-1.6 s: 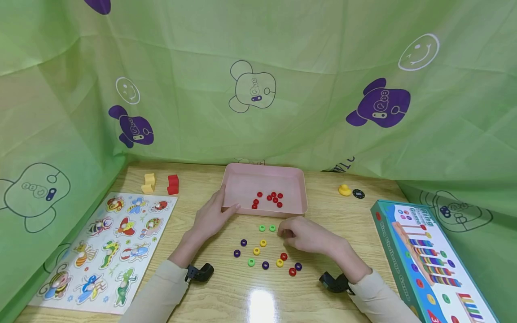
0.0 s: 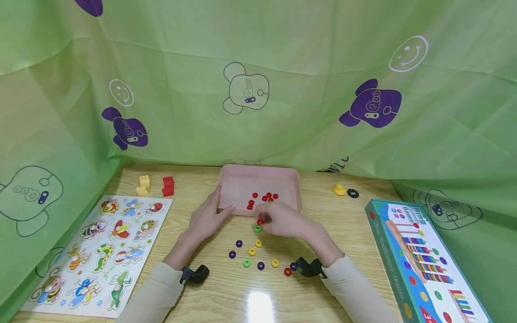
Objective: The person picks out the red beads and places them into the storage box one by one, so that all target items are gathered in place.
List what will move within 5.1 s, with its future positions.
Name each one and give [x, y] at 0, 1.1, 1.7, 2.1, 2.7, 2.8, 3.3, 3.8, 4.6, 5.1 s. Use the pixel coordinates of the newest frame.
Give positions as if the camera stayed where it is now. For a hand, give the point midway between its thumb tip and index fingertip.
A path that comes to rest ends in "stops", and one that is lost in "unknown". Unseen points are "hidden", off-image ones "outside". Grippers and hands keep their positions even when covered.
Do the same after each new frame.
red bead: [260, 222] [242, 199] stops
red bead: [288, 271] [288, 271] [288, 271] [288, 271] [286, 269] [284, 266] [278, 253] [276, 248] [271, 241] [256, 211]
right hand: [264, 228] [253, 195] [262, 230] [281, 264] [287, 268] [286, 265] [281, 258] [279, 254] [274, 248] [260, 216]

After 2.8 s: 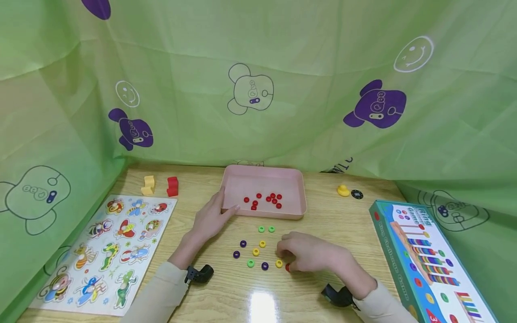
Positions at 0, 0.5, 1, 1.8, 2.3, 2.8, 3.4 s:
red bead: [288, 266] [282, 253] [280, 248] [275, 242] [260, 212] [247, 190] [244, 194]
right hand: [290, 266] [285, 258] [283, 254] [278, 248] [265, 216] [250, 194] [252, 191]

